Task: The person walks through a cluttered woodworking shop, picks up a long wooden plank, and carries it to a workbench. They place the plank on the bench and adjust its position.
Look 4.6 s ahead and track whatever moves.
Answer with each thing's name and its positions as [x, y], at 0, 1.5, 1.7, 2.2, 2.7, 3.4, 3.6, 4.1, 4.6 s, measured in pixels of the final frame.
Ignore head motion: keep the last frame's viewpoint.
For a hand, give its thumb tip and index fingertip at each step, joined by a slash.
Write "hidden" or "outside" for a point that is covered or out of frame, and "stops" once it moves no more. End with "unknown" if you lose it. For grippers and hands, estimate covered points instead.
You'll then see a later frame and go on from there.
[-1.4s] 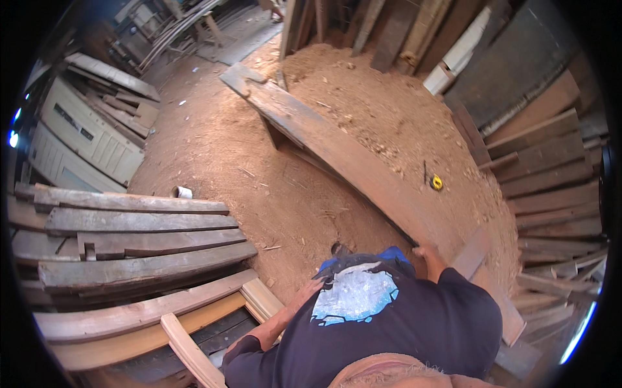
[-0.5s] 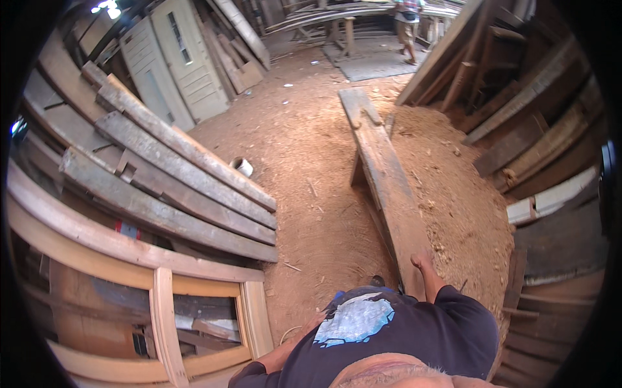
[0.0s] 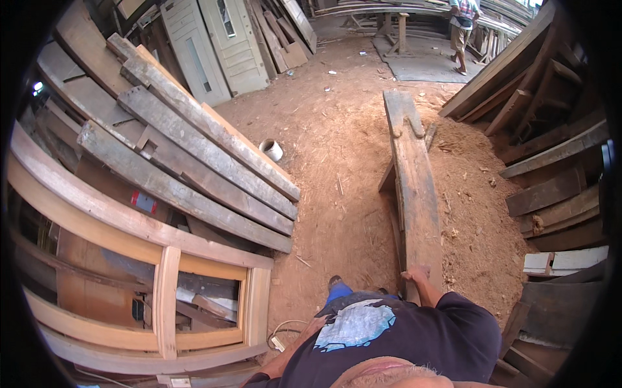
right hand: [405, 273]/[413, 272] [408, 281]/[413, 281] [389, 263]/[390, 268] [356, 197]/[356, 194] [310, 210]/[311, 208] [289, 244]/[287, 243] [283, 260]/[281, 258] [277, 318]/[278, 314] [278, 348]/[277, 343]

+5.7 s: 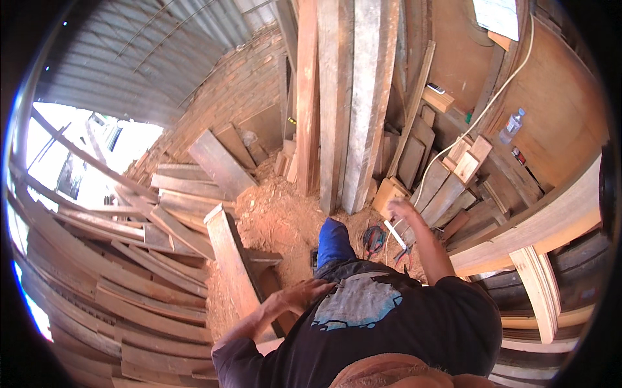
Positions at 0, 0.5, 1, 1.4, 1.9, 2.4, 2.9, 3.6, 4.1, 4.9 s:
pair of tall grey weathered planks: [354, 97] [354, 97] [381, 46] [392, 42] [399, 48] [375, 43] [361, 52] [387, 51] hidden hidden
left hand: [322, 307]/[336, 284] [336, 141]/[326, 120] [332, 94]/[328, 86] [339, 100]/[347, 85] [333, 97]/[347, 83] [329, 90]/[338, 88] [383, 102]/[368, 80] [396, 142]/[392, 137] [439, 282]/[436, 278] [467, 365]/[467, 363]
right hand: [389, 203]/[388, 202] [400, 70]/[417, 63] [382, 33]/[401, 31] [397, 39]/[414, 42] [423, 66]/[441, 67] [393, 50]/[402, 50] [419, 259]/[419, 264] [358, 321]/[356, 323] [398, 365]/[395, 362] [378, 369]/[377, 365]

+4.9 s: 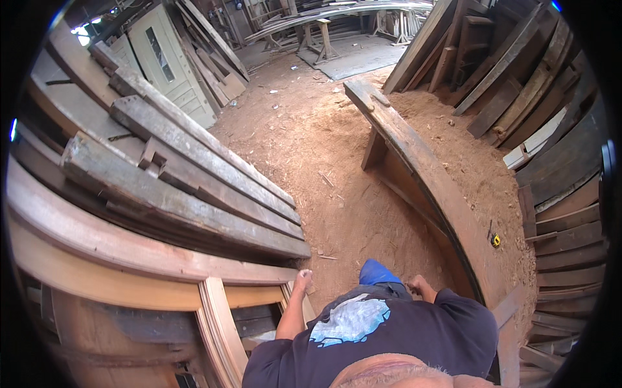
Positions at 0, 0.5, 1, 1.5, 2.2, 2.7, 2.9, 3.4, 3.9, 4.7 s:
left hand: [312, 271]/[311, 270] [311, 244]/[312, 248] [307, 212]/[309, 220] [276, 151]/[277, 154] [271, 152]/[271, 156] [254, 119]/[255, 122] [252, 104]/[252, 106] [256, 111]/[257, 114] [254, 101]/[254, 103] [252, 62]/[251, 65]
right hand: [408, 286]/[408, 289] [375, 203]/[377, 204] [344, 164]/[347, 168] [350, 166]/[351, 167] [308, 97]/[310, 99] [312, 109]/[313, 109] [311, 107]/[312, 108] [289, 82]/[291, 83] [283, 78]/[286, 80] [289, 73]/[290, 73]

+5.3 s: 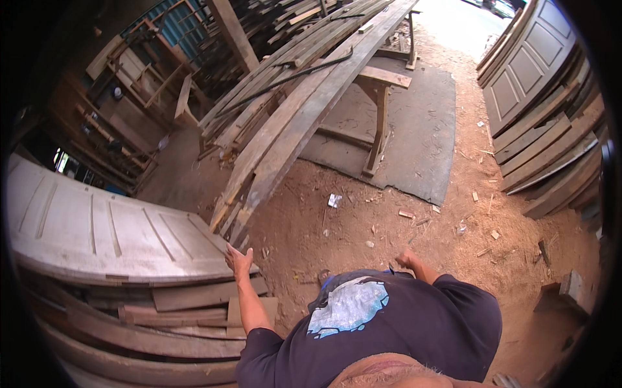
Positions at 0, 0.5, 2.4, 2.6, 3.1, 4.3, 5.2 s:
long weathered plank with a notched end: [332, 89] [327, 96] [351, 120] [350, 127] [349, 118] [353, 110] [347, 119]
left hand: [252, 250]/[228, 244] [249, 239]/[242, 234] [286, 257]/[293, 258] [276, 228]/[272, 226] [315, 194]/[316, 194] [324, 195]/[327, 198] [330, 237]/[333, 241]
right hand: [399, 263]/[402, 263] [379, 262]/[382, 264] [322, 238]/[323, 240] [312, 253]/[319, 251] [292, 260]/[305, 251] [295, 258]/[308, 254] [308, 257]/[315, 260]

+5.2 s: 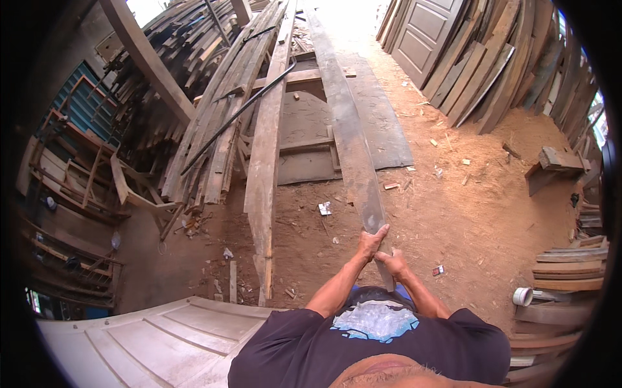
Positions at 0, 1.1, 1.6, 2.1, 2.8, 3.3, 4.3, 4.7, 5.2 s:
long weathered plank with a notched end: [343, 116] [338, 139] [338, 142] [342, 145] [324, 116] [327, 118] [325, 117] [321, 107] [322, 101]
left hand: [385, 225]/[382, 230] [339, 226]/[331, 226] [356, 227]/[338, 217] [344, 233]/[340, 221] [322, 239]/[332, 235] [317, 239]/[321, 237] [328, 210]/[306, 208] [329, 205]/[319, 212] [333, 206]/[319, 215]
right hand: [375, 256]/[377, 256] [353, 266]/[353, 265] [346, 263]/[339, 264] [331, 270]/[332, 268] [353, 269]/[357, 272] [411, 273]/[415, 277] [407, 237]/[410, 241] [360, 172]/[359, 178] [327, 140]/[324, 147]

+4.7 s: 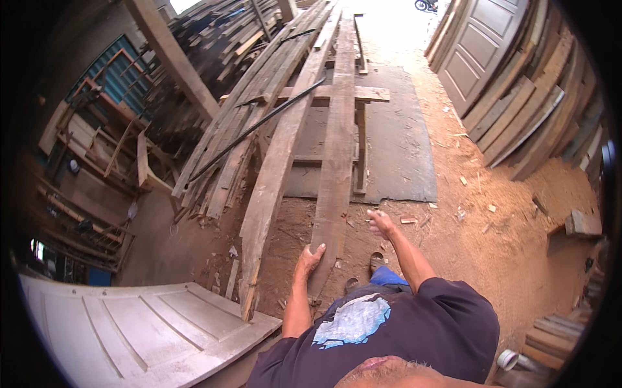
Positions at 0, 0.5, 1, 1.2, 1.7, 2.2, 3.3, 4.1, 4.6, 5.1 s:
long weathered plank with a notched end: [340, 136] [345, 127] [344, 129] [351, 136] [347, 140] [347, 135] [341, 133] [334, 140] [329, 167] [324, 175]
left hand: [326, 244]/[317, 245] [328, 248]/[314, 250] [332, 246]/[321, 251] [338, 262]/[329, 264] [329, 288]/[317, 286] [320, 308]/[310, 312] [315, 305]/[289, 279] [303, 302]/[306, 290] [304, 292]/[296, 264] [316, 281]/[300, 260]
right hand: [369, 212]/[369, 216] [342, 170]/[340, 176] [347, 170]/[343, 176] [354, 182]/[350, 188] [351, 201]/[344, 207] [349, 191]/[348, 199] [328, 211]/[326, 215] [321, 210]/[334, 213] [336, 217]/[335, 221] [355, 244]/[357, 247]

